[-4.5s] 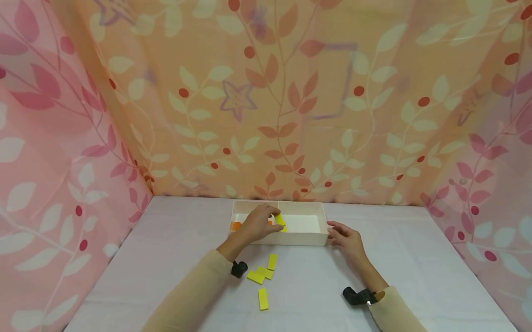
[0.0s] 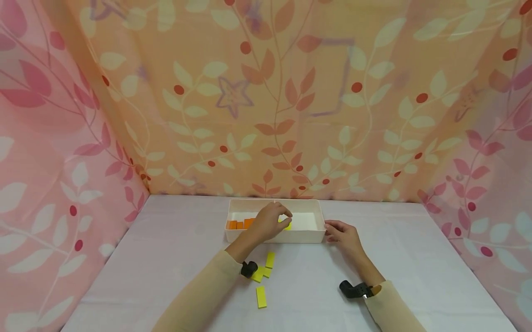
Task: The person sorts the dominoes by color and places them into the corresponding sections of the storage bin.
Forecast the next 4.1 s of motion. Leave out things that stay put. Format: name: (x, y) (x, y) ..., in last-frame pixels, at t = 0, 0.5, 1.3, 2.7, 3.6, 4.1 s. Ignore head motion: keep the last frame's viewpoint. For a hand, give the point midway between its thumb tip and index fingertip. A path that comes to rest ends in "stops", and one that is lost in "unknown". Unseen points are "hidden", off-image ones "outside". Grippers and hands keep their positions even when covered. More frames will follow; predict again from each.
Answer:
left hand: (290, 221) (286, 233) (278, 255) (271, 265) stops

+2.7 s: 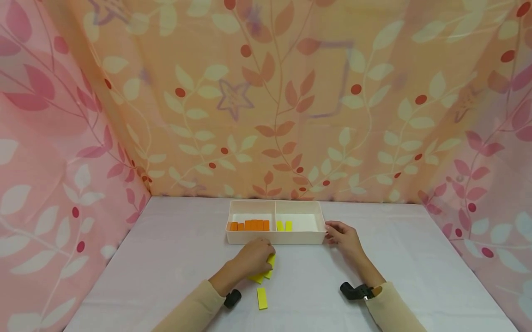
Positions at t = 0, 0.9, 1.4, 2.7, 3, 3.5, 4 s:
yellow domino: (272, 261) (272, 261) (272, 261) (272, 260) (274, 258) (278, 252) (276, 238)
left hand: (272, 266) (272, 266) (272, 267) (272, 265) (275, 264) (278, 256) (276, 242)

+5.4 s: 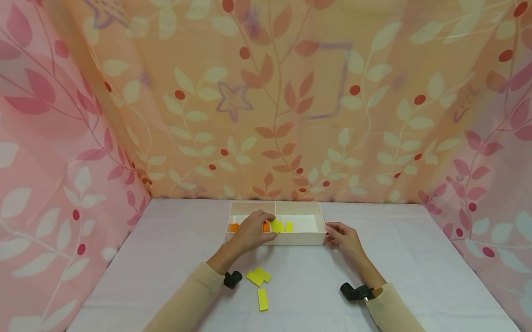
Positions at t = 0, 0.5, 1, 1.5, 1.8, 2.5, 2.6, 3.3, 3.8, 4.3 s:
yellow domino: (276, 226) (277, 222) (285, 220) (290, 218) (294, 217) (299, 225) (299, 224) (296, 228) stops
left hand: (275, 228) (277, 225) (286, 223) (292, 221) (295, 219) (299, 227) (299, 228) (298, 225) (294, 223) (287, 241)

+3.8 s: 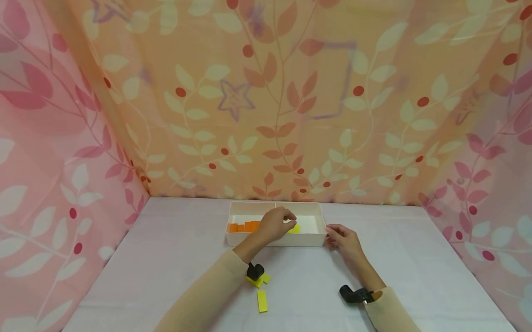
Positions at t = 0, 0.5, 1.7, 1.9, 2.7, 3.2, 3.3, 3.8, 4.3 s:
left hand: (295, 224) (288, 242) (263, 271) (262, 272) (263, 280) stops

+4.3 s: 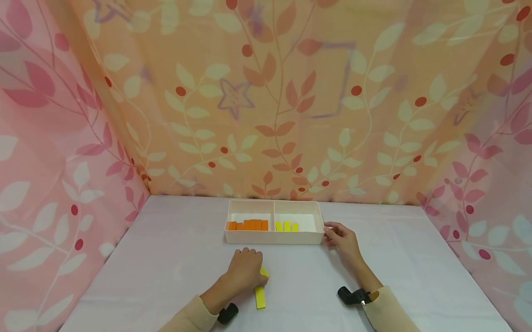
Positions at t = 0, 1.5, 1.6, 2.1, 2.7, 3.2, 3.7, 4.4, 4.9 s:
yellow domino: (264, 272) (269, 248) (269, 246) (272, 235) (276, 227) (279, 222) (285, 218) (294, 213) (298, 213)
left hand: (261, 275) (270, 252) (270, 250) (273, 238) (277, 230) (280, 224) (286, 221) (294, 216) (299, 216)

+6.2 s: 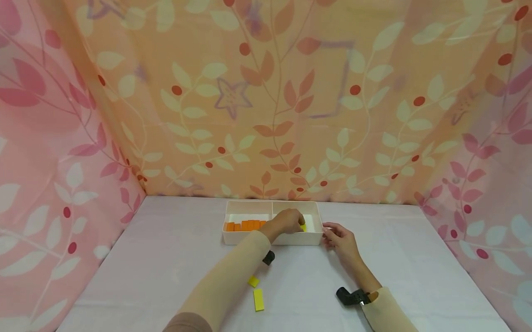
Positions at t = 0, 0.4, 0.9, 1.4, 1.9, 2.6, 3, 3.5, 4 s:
left hand: (303, 229) (297, 230) (300, 222) (297, 231) (282, 249) (258, 266) (249, 276) (247, 283) (251, 282)

